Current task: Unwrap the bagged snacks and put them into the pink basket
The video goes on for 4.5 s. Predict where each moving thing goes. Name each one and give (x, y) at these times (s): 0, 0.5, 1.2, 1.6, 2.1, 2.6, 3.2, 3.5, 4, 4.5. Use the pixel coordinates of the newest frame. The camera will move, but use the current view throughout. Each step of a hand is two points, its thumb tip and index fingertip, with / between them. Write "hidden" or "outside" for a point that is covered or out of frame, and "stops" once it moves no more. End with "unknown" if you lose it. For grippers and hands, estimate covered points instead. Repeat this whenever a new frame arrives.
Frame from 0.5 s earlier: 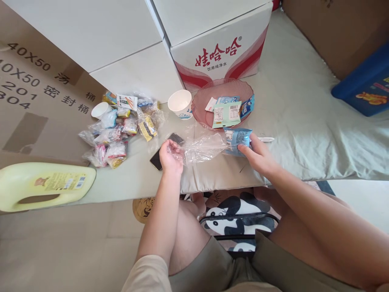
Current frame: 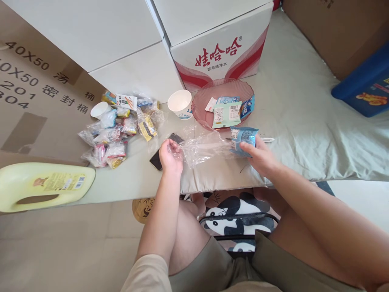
blue snack packet: (244, 140) (233, 126) (215, 103) stops
clear plastic wrap: (205, 148) (210, 156) (210, 158) (212, 169) (214, 172) (214, 163) (216, 158) (216, 160) (217, 167) (217, 166)
left hand: (169, 137)/(170, 144) (180, 139)/(180, 148) (179, 144)/(178, 151) (184, 145)/(181, 157) (171, 139)/(178, 145) (200, 152)/(195, 135) (196, 144)/(189, 139) (196, 144)/(191, 140) (198, 145)/(195, 142) (201, 146)/(198, 145)

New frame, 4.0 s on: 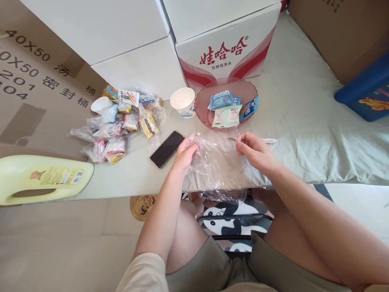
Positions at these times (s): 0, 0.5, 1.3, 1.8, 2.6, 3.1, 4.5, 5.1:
clear plastic wrap: (219, 165) (218, 165) (220, 166) (220, 166) (215, 151) (212, 145) (223, 145) (224, 147)
left hand: (200, 143)/(197, 140) (203, 144)/(200, 143) (203, 146)/(202, 145) (205, 147)/(204, 147) (202, 144)/(199, 144) (191, 136)/(188, 135) (192, 141)/(187, 139) (197, 145)/(192, 144)
right hand: (234, 144)/(238, 146) (233, 147)/(236, 149) (234, 148)/(236, 150) (232, 149)/(235, 151) (229, 150)/(230, 141) (233, 147)/(234, 149) (251, 134)/(248, 133) (255, 139)/(255, 134)

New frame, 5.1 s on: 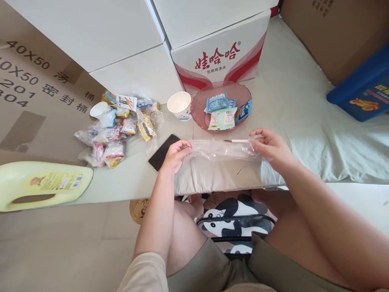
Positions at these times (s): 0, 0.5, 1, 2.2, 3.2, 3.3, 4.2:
clear plastic wrap: (220, 150) (223, 170) (216, 164) (217, 154) (222, 152) (222, 152) (222, 156)
left hand: (193, 149)/(189, 148) (197, 169)/(201, 155) (190, 151)/(187, 141) (210, 150)/(209, 147) (212, 148)/(207, 146) (214, 149)/(209, 146) (219, 151)/(213, 149)
right hand: (250, 141)/(250, 137) (239, 159)/(234, 142) (227, 165)/(232, 167) (227, 152)/(225, 149) (231, 144)/(233, 145) (232, 145)/(233, 145) (229, 151)/(230, 151)

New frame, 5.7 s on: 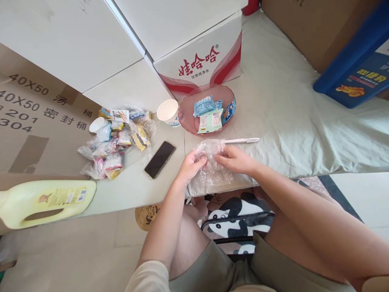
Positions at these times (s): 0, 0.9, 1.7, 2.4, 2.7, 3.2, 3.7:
clear plastic wrap: (210, 161) (210, 157) (209, 157) (212, 151) (194, 156) (167, 151) (166, 107)
left hand: (211, 158)/(206, 155) (200, 149)/(199, 151) (195, 152)/(193, 154) (214, 155)/(207, 148) (193, 156)/(187, 154) (167, 145)/(158, 149) (159, 107)/(158, 104)
right hand: (215, 158)/(219, 162) (218, 151)/(219, 153) (218, 148)/(222, 147) (214, 155)/(214, 154) (212, 154)/(210, 155) (208, 163)/(208, 167) (207, 162)/(208, 167)

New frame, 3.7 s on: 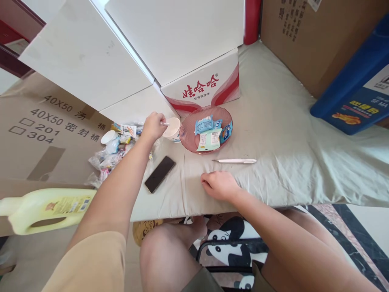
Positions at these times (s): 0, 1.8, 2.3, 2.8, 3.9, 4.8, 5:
yellow snack packets: hidden (134, 158) (202, 172) (198, 171) (196, 174) (180, 162) (188, 169)
clear plastic wrap: hidden (136, 162) (197, 185) (202, 181) (199, 172) (181, 163) (193, 172)
white pen-shaped knife: (236, 161) (236, 161) (236, 161) (236, 161) (236, 161) (217, 166) (216, 162)
left hand: (163, 126)/(163, 124) (134, 161)/(134, 159) (202, 185)/(204, 177) (188, 161)/(191, 161) (200, 176)/(203, 169) (180, 163)/(177, 160) (191, 169)/(192, 164)
right hand: (205, 182)/(206, 185) (203, 180)/(205, 183) (212, 176)/(202, 161) (207, 186)/(202, 186) (209, 177)/(208, 165) (224, 170)/(222, 166) (224, 172)/(221, 160)

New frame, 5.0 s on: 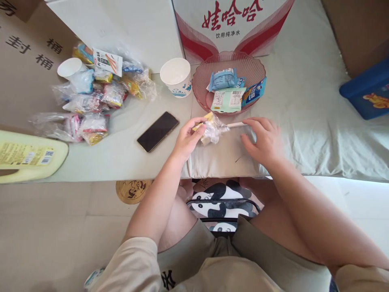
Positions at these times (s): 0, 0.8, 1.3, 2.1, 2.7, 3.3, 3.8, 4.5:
yellow snack packets: (205, 126) (212, 140) (215, 140) (222, 145) (225, 146) (225, 138) (235, 129) (228, 92)
clear plastic wrap: (212, 130) (221, 151) (218, 157) (195, 150) (205, 148) (202, 147) (192, 137) (183, 135)
white pen-shaped knife: (237, 124) (244, 118) stops
left hand: (207, 126)/(205, 123) (210, 132)/(202, 118) (217, 141)/(206, 143) (185, 122)/(185, 131) (202, 123)/(200, 126) (198, 125)/(194, 136) (167, 119)/(167, 130) (169, 119)/(173, 139)
right hand: (242, 136)/(239, 124) (232, 138)/(235, 141) (228, 144)/(229, 147) (223, 150)/(223, 132) (224, 152)/(218, 135) (222, 145)/(221, 135) (239, 132)/(240, 125) (220, 137)/(224, 114)

